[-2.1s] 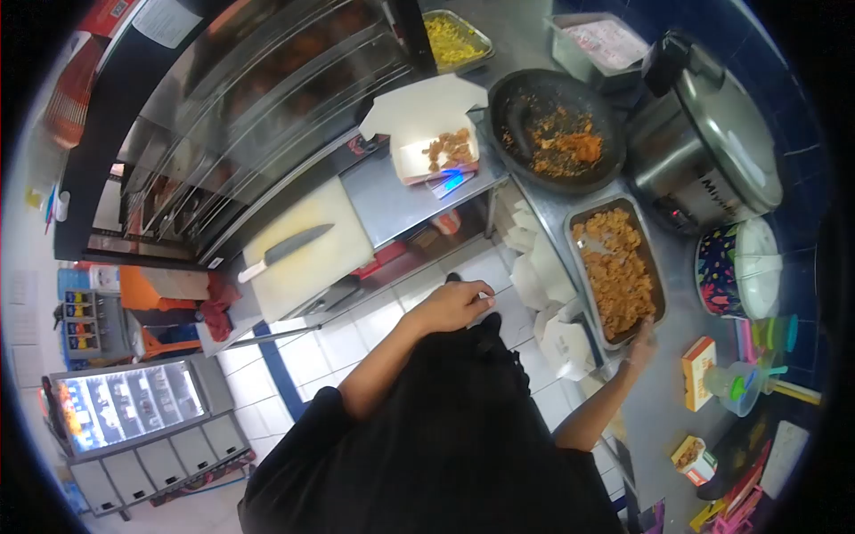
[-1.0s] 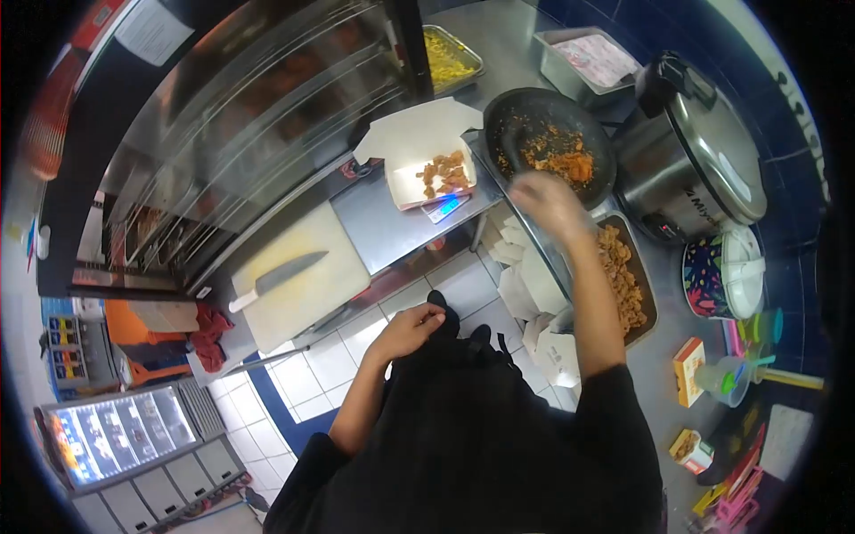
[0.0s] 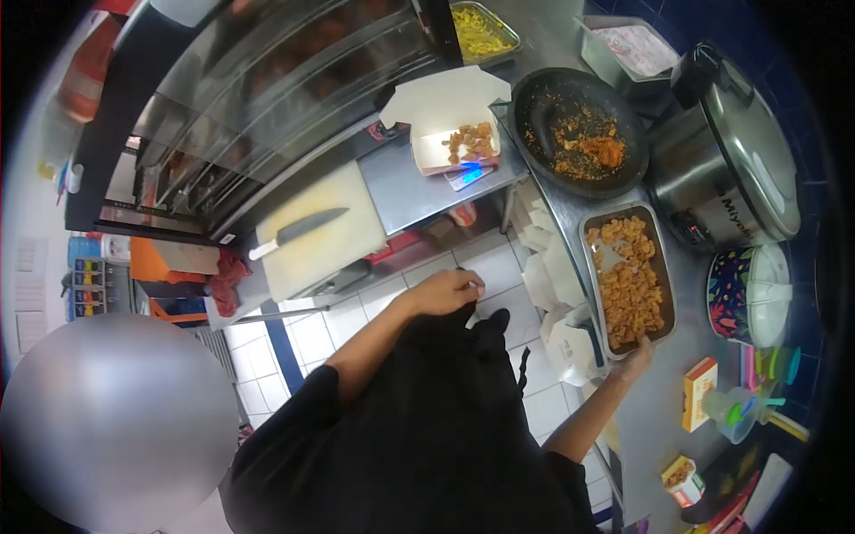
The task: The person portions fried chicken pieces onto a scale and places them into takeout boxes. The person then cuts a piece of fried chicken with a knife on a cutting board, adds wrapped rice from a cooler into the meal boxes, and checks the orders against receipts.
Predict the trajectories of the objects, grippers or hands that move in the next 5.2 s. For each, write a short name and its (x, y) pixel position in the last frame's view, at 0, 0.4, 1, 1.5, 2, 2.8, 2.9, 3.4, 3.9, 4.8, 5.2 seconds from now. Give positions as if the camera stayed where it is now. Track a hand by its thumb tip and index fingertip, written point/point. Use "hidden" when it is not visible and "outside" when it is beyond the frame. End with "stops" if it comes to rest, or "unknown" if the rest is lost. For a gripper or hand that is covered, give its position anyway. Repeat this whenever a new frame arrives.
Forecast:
steel tray of chicken bites: (628, 280) (486, 281) (223, 257) (179, 262) (142, 210) hidden hidden hidden hidden hidden hidden
white and red takeout box with chicken bites: (452, 131) (452, 131) (452, 131) (452, 131) (452, 131) (452, 131) (452, 131) (446, 127) (570, 239) (685, 352) (685, 352)
left hand: (479, 292)/(478, 288) (387, 308)/(390, 307) (125, 164)/(130, 160) (108, 225)/(121, 222) (179, 331)/(188, 323) (245, 293)/(258, 287) (277, 270)/(291, 269) (424, 158)/(418, 165) (505, 234)/(501, 222) unknown
right hand: (643, 336)/(640, 327) (558, 340)/(560, 315) (252, 287)/(265, 258) (198, 277)/(211, 258) (132, 242)/(144, 233) (404, 169)/(414, 168) (474, 168)/(481, 173) (486, 146)/(494, 146) (583, 302)/(588, 300) (612, 104)/(637, 100) unknown

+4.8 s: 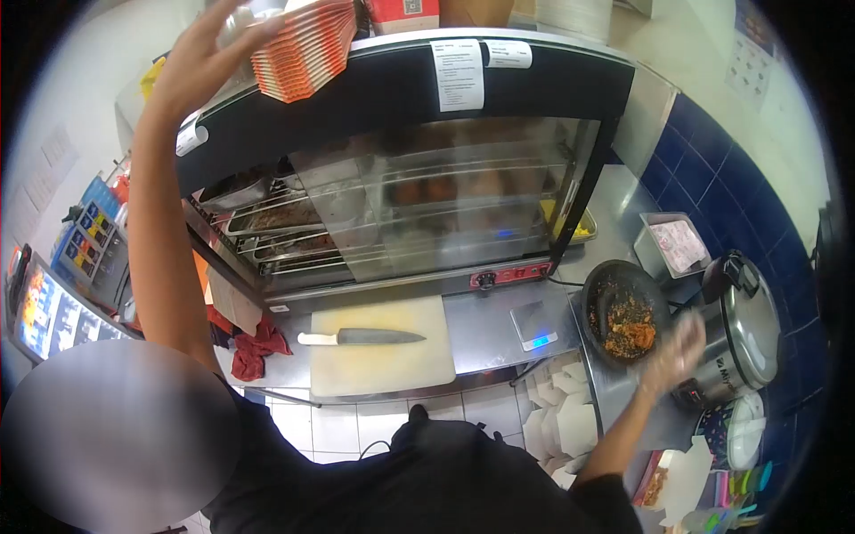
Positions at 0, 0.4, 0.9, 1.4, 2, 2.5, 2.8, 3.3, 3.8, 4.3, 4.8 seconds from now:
orange, white and green clamshell box: hidden hidden hidden hidden hidden (582, 375) (633, 439) (640, 393) (631, 402) (633, 395) (633, 395)
orange, white and green clamshell box: hidden hidden hidden hidden hidden (591, 376) (638, 438) (673, 453) (635, 464) (630, 444) (640, 327)
orange, white and green clamshell box: hidden hidden hidden hidden hidden (598, 380) (646, 436) (676, 454) (647, 464) (643, 447) (650, 446)
left hand: (269, 24)/outside (268, 34)/(265, 13) (267, 26)/outside (289, 3)/outside unknown
right hand: (689, 326)/(697, 320) (531, 82)/(545, 61) (307, 26)/(313, 6) (300, 29)/(322, 33) (313, 26)/(320, 11) (550, 391)/(564, 363) (611, 442)/(621, 433) (660, 465)/(658, 451) (637, 475)/(631, 463) (641, 465)/(632, 453) (651, 467)/(642, 448)

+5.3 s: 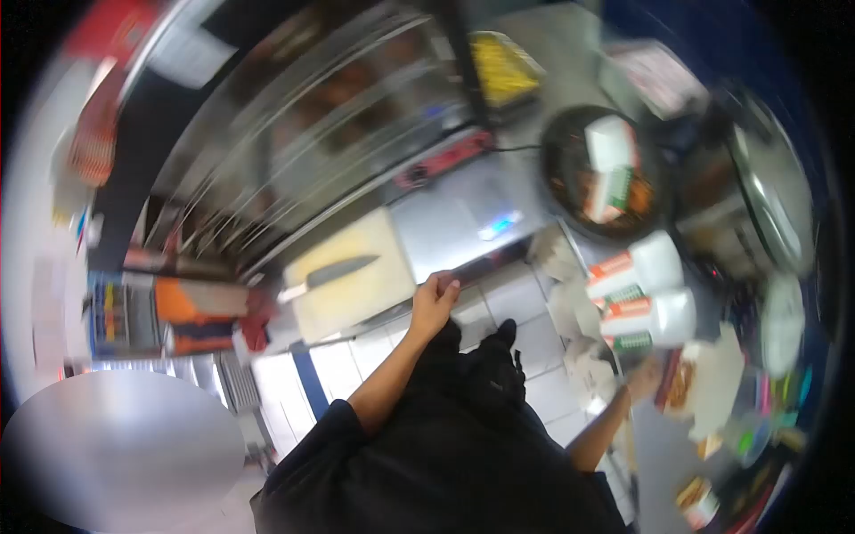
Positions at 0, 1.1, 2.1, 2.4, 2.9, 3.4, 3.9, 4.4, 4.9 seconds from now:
sliding glass door: (367, 100) (343, 103) (276, 132) (244, 176) stops
large steel tray of fried chicken: hidden hidden (374, 101) (379, 120) (389, 132) stops
fried chicken piece: hidden hidden hidden hidden hidden (399, 146) (598, 165) (587, 181) (594, 203)
black stone pestle: hidden hidden hidden hidden hidden hidden hidden (570, 129) (615, 137)
left hand: (456, 282)/(450, 273) (222, 241)/(225, 242) (216, 268)/(212, 266) (307, 266)/(321, 265) (320, 266)/(331, 269) (366, 280)/(374, 283) (569, 181)/(583, 175) (567, 131)/(565, 129) (623, 148)/(616, 154)
right hand: (652, 357)/(655, 359) (434, 80)/(466, 70) (351, 141)/(359, 123) (374, 132)/(375, 112) (322, 157)/(342, 157) (396, 167)/(402, 161) (602, 169)/(600, 172) (598, 186)/(600, 181) (611, 196)/(611, 202)

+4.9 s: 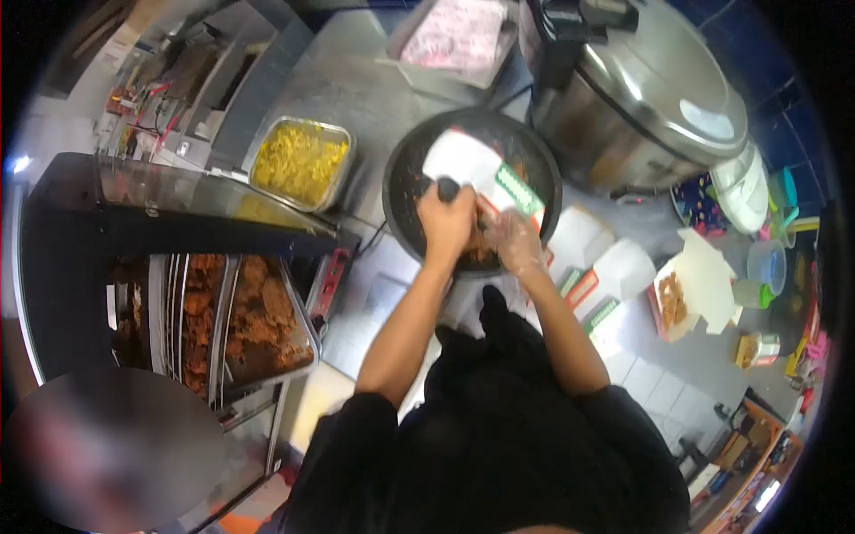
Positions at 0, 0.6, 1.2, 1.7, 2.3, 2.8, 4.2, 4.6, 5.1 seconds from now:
large steel tray of fried chicken: (267, 323) (267, 323) (267, 323) (267, 323) (267, 323) (269, 329) (247, 350) stops
fried chicken piece: (478, 240) (476, 232) (449, 226) (618, 264) hidden hidden hidden hidden (627, 250)
black stone pestle: (448, 194) (458, 176) (380, 265) (407, 265) (421, 224) hidden hidden hidden hidden
white-handled kitchen knife: (322, 431) (322, 431) (322, 431) (322, 431) (322, 431) (322, 431) (334, 430) (351, 425) (332, 438)
breaded chicken fillet: hidden hidden hidden hidden hidden hidden hidden (145, 350) (311, 442)
left hand: (466, 182)/(464, 194) (476, 179)/(475, 183) (344, 236)/(347, 242) (375, 233)/(375, 236) (390, 234)/(389, 231) (284, 359)/(300, 349) (336, 471)/(326, 469) (350, 464)/(349, 462) (338, 480)/(336, 476)
right hand: (489, 221)/(494, 224) (491, 233)/(491, 222) (455, 224)/(459, 217) (616, 277)/(620, 265) (492, 251)/(492, 228) (148, 350)/(135, 338) (127, 329)/(117, 318) (146, 352)/(132, 341) (326, 438)/(307, 436)

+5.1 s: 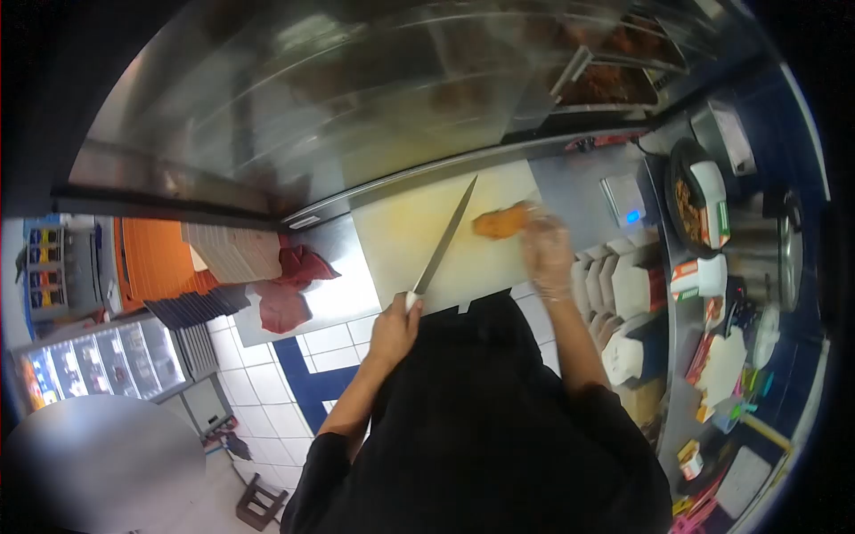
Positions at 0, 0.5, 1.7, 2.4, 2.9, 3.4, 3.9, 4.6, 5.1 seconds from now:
white-handled kitchen knife: (441, 247) (476, 245) (494, 219) (495, 230) (503, 226) (510, 222) (413, 256) (422, 246) (422, 246)
breaded chicken fillet: (502, 222) (487, 240) (490, 236) (488, 232) (486, 234) (489, 232) (480, 235) (724, 291) (715, 271)
left hand: (421, 303)/(409, 297) (441, 305)/(462, 264) (465, 271)/(477, 235) (474, 292)/(482, 252) (480, 290)/(487, 249) (478, 280)/(488, 242) (399, 324)/(398, 293) (505, 294)/(514, 268) (595, 301)/(598, 278)
right hand: (533, 233)/(539, 209) (509, 253)/(518, 234) (506, 253)/(511, 237) (510, 248)/(513, 234) (513, 247)/(512, 243) (508, 249)/(514, 238) (459, 240)/(467, 224) (737, 284)/(730, 278) (730, 271)/(729, 274)

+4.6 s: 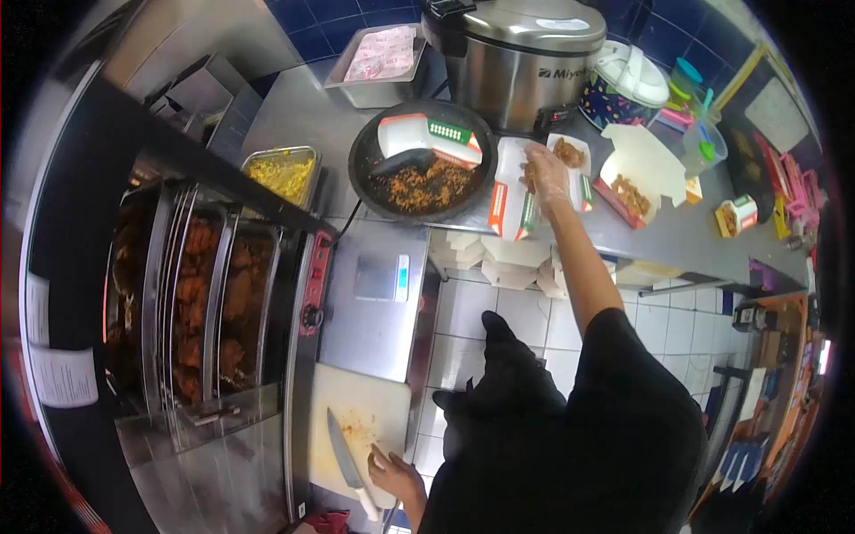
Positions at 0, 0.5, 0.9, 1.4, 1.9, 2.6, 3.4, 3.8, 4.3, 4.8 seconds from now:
breaded chicken fillet: (532, 174) (514, 156) (514, 156) hidden hidden hidden hidden hidden hidden hidden
grey cooler lid: hidden hidden hidden (377, 459) (327, 455) (339, 460) (323, 511) stops
left hand: (392, 456)/(371, 447) (433, 400)/(412, 389) (456, 436)/(439, 425) (405, 462)/(398, 459) (353, 461)/(348, 465) (366, 449)/(355, 447) (356, 440)/(353, 438) (338, 440)/(334, 440) (334, 447)/(329, 448) (377, 453)/(365, 456)
right hand: (530, 148)/(523, 149) (517, 139)/(524, 137) (506, 270)/(501, 276) (522, 434)/(518, 436) (574, 479)/(572, 480) (564, 464)/(564, 466) (565, 481)/(566, 483) (538, 491)/(540, 490) (545, 485)/(548, 487) (506, 448)/(506, 449)

